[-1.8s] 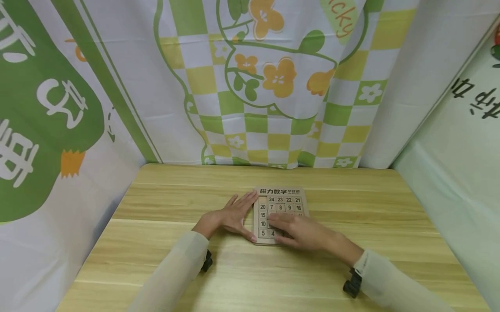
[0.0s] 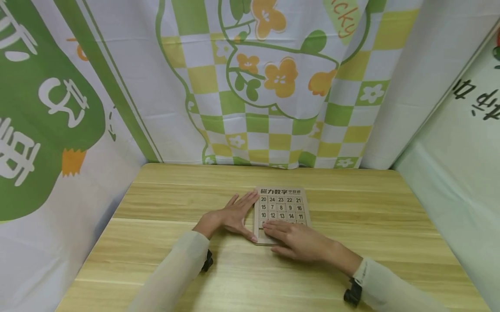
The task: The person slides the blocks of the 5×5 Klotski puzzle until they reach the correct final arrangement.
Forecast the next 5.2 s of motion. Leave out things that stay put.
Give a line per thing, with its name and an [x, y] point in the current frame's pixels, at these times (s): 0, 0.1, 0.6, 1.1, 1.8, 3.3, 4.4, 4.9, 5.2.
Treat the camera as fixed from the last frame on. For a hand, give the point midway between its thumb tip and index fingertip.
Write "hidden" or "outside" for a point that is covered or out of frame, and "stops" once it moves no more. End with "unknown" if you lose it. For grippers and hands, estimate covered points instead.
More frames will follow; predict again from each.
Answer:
wooden tile number 6: [302, 225] [302, 225] [302, 225] [302, 225] [302, 225] [302, 225] [302, 225] [303, 228] [303, 235]
right hand: [271, 238] [272, 238] [287, 240] [306, 244] [315, 246] [306, 235] [302, 209] [302, 212] [302, 218]

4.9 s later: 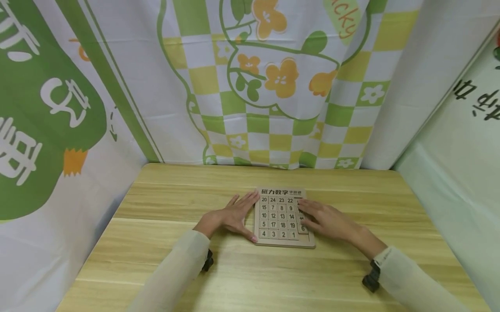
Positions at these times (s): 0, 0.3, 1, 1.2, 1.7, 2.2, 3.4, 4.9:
right hand: [302, 212] [303, 218] [302, 217] [299, 215] [285, 214] [270, 212] [277, 210] [274, 247]

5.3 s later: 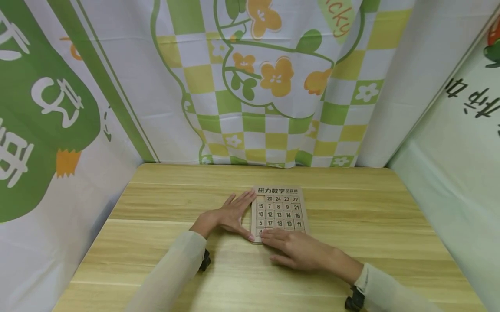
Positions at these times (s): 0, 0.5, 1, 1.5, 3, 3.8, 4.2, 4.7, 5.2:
right hand: [268, 247] [268, 242] [267, 238] [277, 237] [309, 245] [300, 240] [302, 223] [299, 209] [297, 207]

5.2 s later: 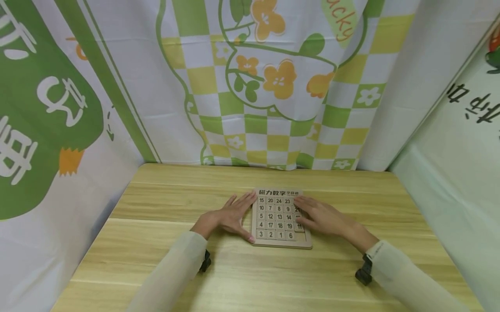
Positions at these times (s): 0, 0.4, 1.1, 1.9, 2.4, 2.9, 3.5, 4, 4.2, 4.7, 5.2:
right hand: [298, 209] [298, 211] [299, 215] [277, 214] [266, 211] [269, 210] [276, 210] [275, 217] [274, 225] [269, 243] [267, 248]

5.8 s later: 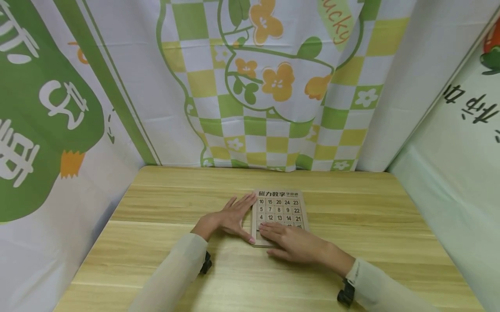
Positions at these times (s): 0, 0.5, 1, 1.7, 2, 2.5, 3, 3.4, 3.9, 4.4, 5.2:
wooden tile number 6: [291, 236] [291, 236] [291, 236] [291, 236] [291, 236] [281, 236] stops
right hand: [266, 240] [272, 241] [292, 244] [312, 248] [312, 248] [303, 249] [302, 246] [302, 234] [301, 221] [298, 210] [299, 219]

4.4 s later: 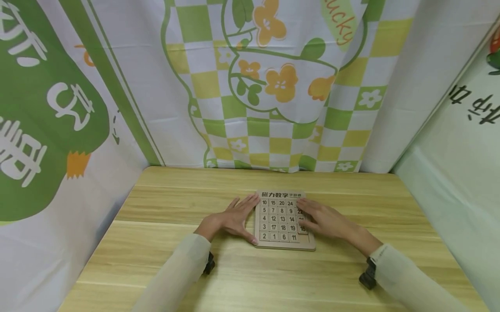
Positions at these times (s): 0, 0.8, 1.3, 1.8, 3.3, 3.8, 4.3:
right hand: [301, 211] [302, 220] [297, 219] [282, 217] [278, 213] [278, 218] [275, 234]

